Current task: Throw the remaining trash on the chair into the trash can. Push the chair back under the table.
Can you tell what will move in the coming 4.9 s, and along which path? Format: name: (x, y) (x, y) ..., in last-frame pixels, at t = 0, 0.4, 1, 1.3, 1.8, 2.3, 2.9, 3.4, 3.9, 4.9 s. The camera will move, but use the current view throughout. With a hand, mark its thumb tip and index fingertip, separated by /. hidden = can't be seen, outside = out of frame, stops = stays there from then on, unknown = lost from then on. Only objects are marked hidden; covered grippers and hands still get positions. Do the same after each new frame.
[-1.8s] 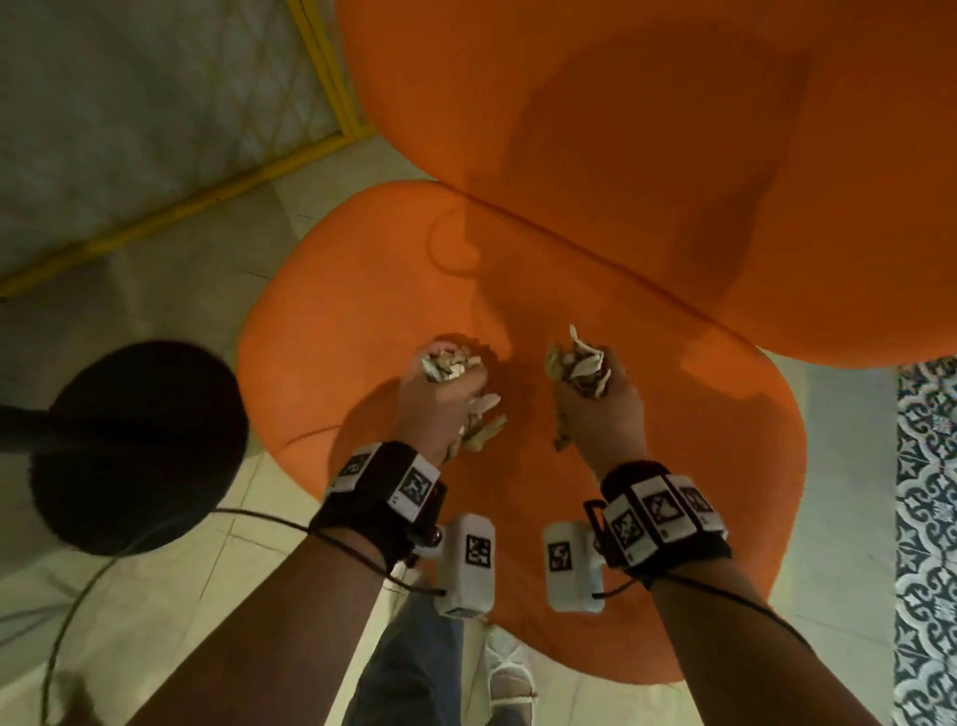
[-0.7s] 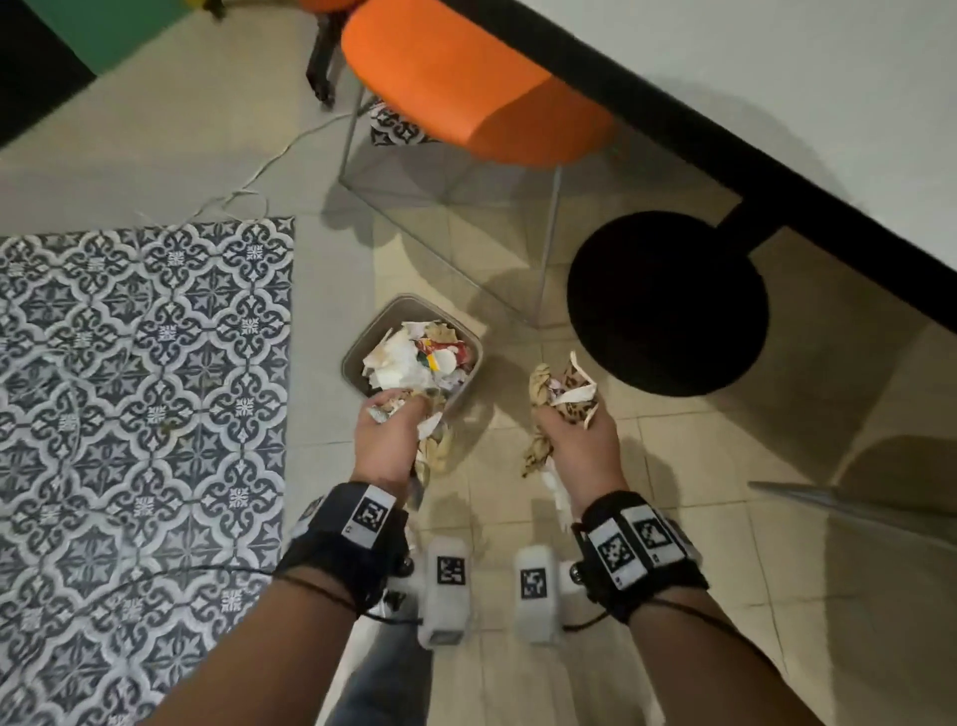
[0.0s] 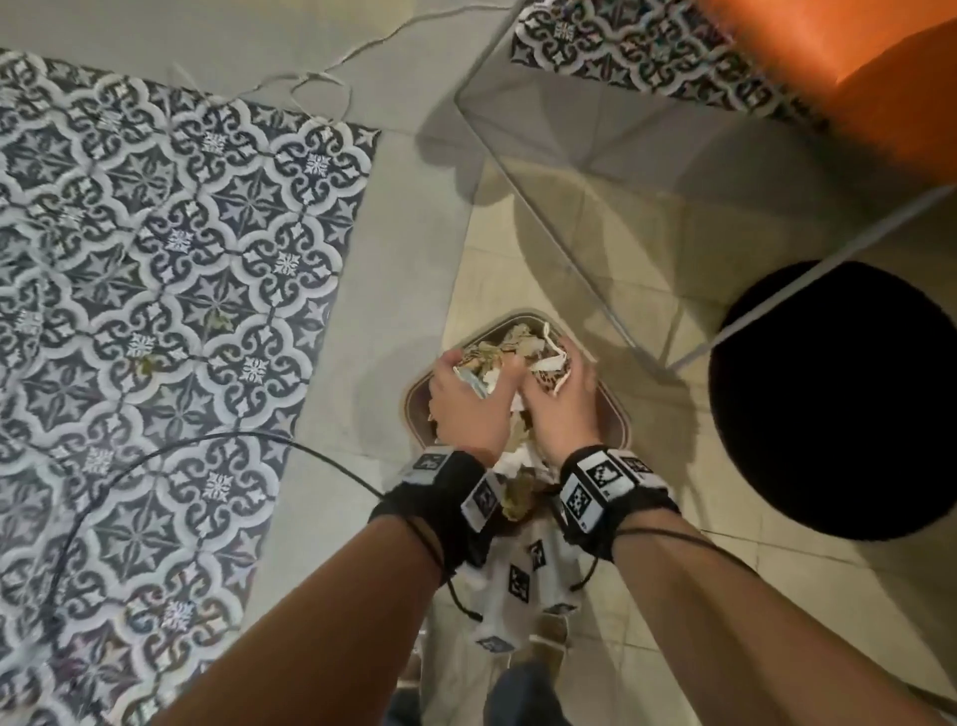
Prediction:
handful of crumpled paper scraps: (486, 371) (481, 382) (464, 396) (465, 392) (472, 381) (472, 381) (472, 381) hidden hidden hidden
handful of crumpled paper scraps: (543, 362) (522, 366) (518, 358) (521, 358) (530, 361) (530, 361) (530, 361) hidden hidden hidden
left hand: (522, 358)/(468, 353) (504, 381)/(465, 361) (469, 386)/(447, 384) (510, 431)/(452, 359) (508, 437)/(462, 381) (498, 443)/(452, 376) (523, 482)/(504, 417) outside unknown
right hand: (519, 364)/(550, 335) (503, 368)/(529, 335) (507, 358)/(540, 318) (535, 373)/(550, 329) (570, 459)/(550, 379) (559, 446)/(550, 378) (642, 516)/(636, 448) outside unknown

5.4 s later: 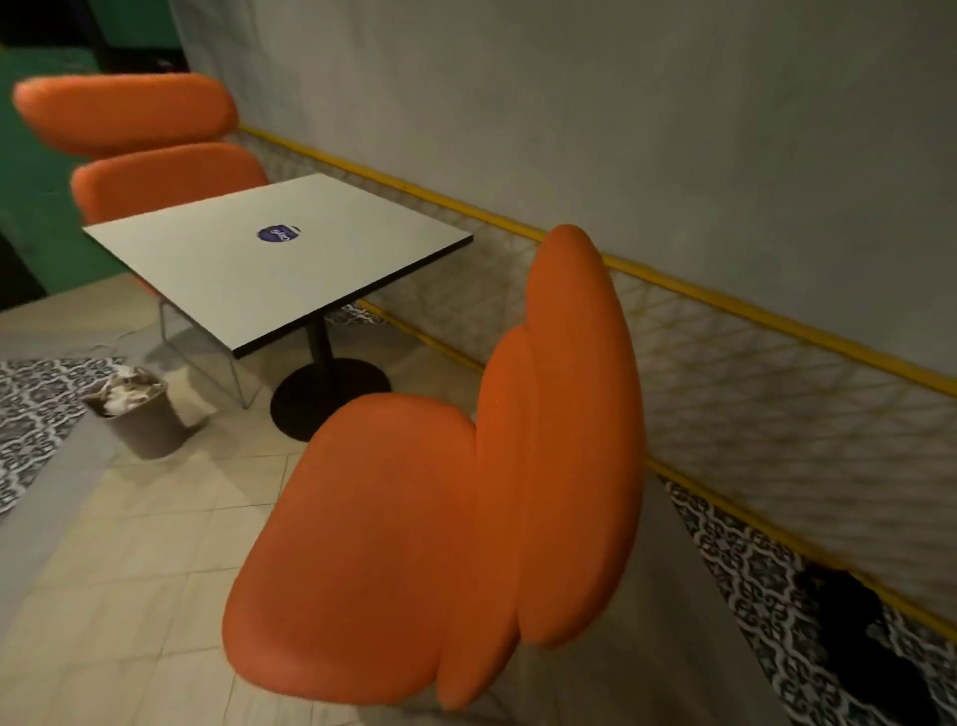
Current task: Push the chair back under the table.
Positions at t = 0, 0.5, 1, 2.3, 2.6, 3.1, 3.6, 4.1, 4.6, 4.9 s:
orange padded chair: (471, 516) (471, 516) (441, 475) (518, 528) (514, 512) (468, 481) (459, 424) (445, 390) (439, 372) (434, 366)

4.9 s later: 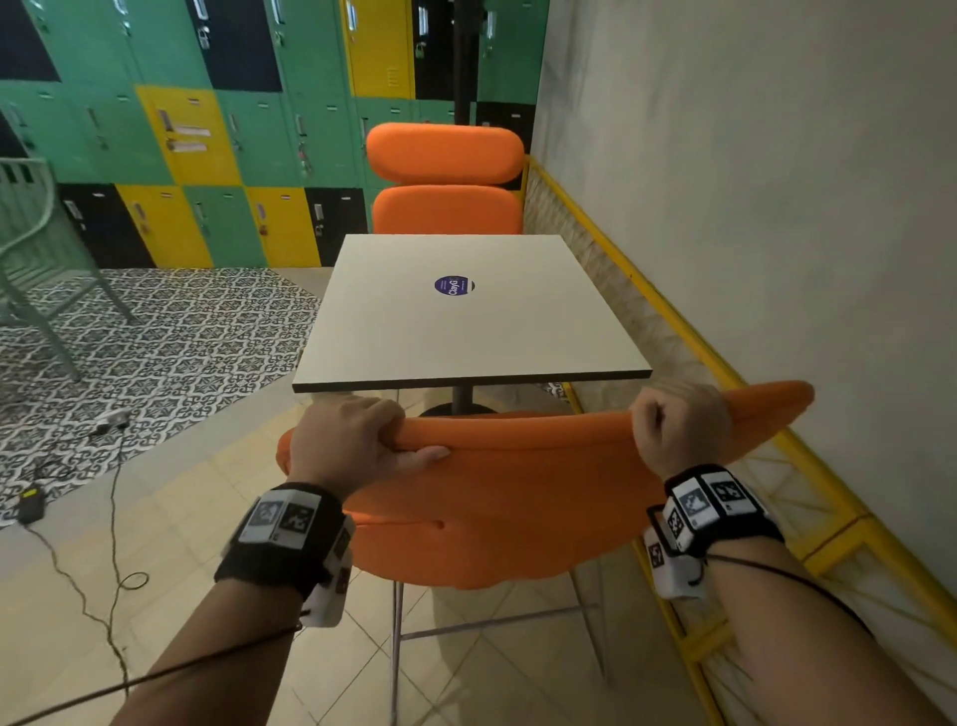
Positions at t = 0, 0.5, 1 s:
orange padded chair: (508, 498) (516, 506) (478, 507)
left hand: (442, 443)/(393, 432) (432, 447)/(381, 446) (344, 430)/(359, 441)
right hand: (649, 388)/(648, 426) (643, 393)/(640, 430) (644, 406)/(625, 423)

